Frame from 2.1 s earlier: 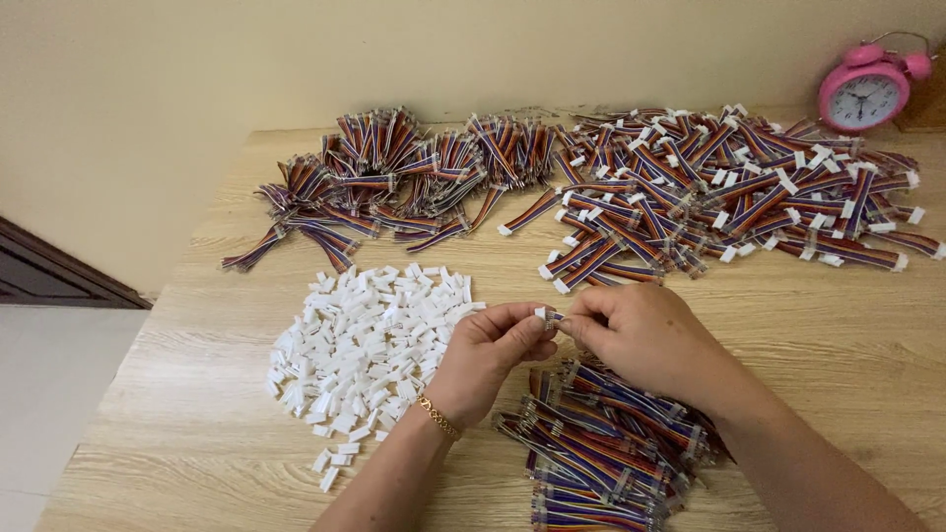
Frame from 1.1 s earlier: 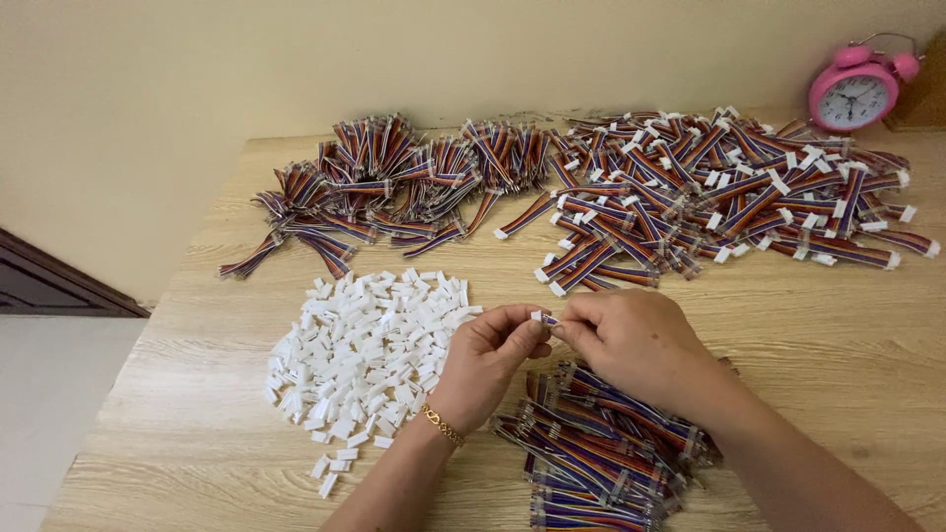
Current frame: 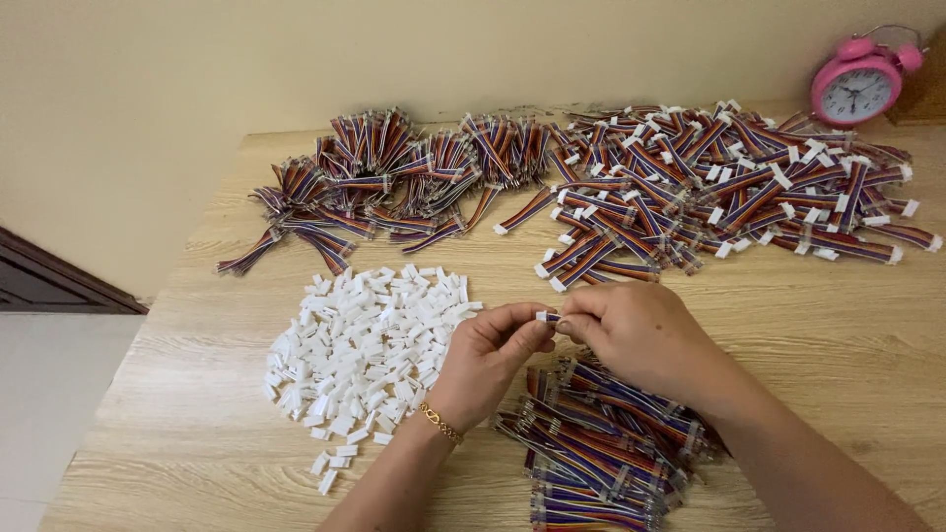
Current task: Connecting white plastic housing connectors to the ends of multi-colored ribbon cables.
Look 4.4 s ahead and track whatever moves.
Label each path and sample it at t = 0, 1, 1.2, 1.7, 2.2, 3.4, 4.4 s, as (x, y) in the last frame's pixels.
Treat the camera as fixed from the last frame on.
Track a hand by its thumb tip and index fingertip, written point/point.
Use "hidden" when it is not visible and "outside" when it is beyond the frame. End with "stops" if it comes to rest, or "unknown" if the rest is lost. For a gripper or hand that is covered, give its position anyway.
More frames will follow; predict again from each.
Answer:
white plastic housing connector: (541, 316) (542, 320) (544, 321) (544, 319) (541, 320) (576, 203) (547, 230)
multi-colored ribbon cable: (559, 319) (563, 323) (569, 325) (570, 322) (563, 325) (609, 208) (582, 238)
left hand: (543, 324)/(552, 311) (532, 325)/(544, 315) (540, 328)/(546, 313) (542, 329)/(548, 313) (537, 328)/(545, 311) (518, 312)/(515, 271) (559, 336)/(567, 307)
right hand: (572, 322)/(571, 333) (565, 332)/(579, 356) (572, 342)/(578, 354) (569, 331)/(574, 332) (575, 331)/(575, 348) (597, 224)/(593, 203) (748, 413)/(739, 400)

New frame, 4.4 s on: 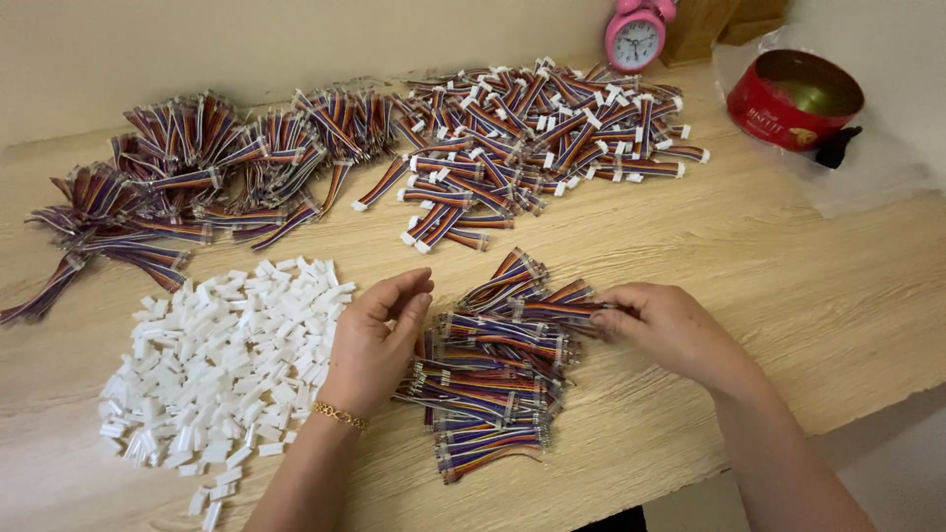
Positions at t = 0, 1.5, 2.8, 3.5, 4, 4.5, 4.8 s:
multi-colored ribbon cable: (569, 307) (419, 285) (423, 300) (430, 315) (430, 314) (432, 292) (435, 288)
left hand: (426, 301)/(429, 271) (400, 299)/(395, 281) (412, 325)/(421, 331) (412, 336)/(419, 342) (385, 312)/(397, 316) (372, 328)/(363, 325) (380, 305)/(369, 304)
right hand: (598, 329)/(591, 321) (429, 264)/(431, 266) (439, 272)/(418, 261) (452, 298)/(459, 306) (438, 308)/(436, 319) (437, 296)/(432, 308) (438, 291)/(436, 305)

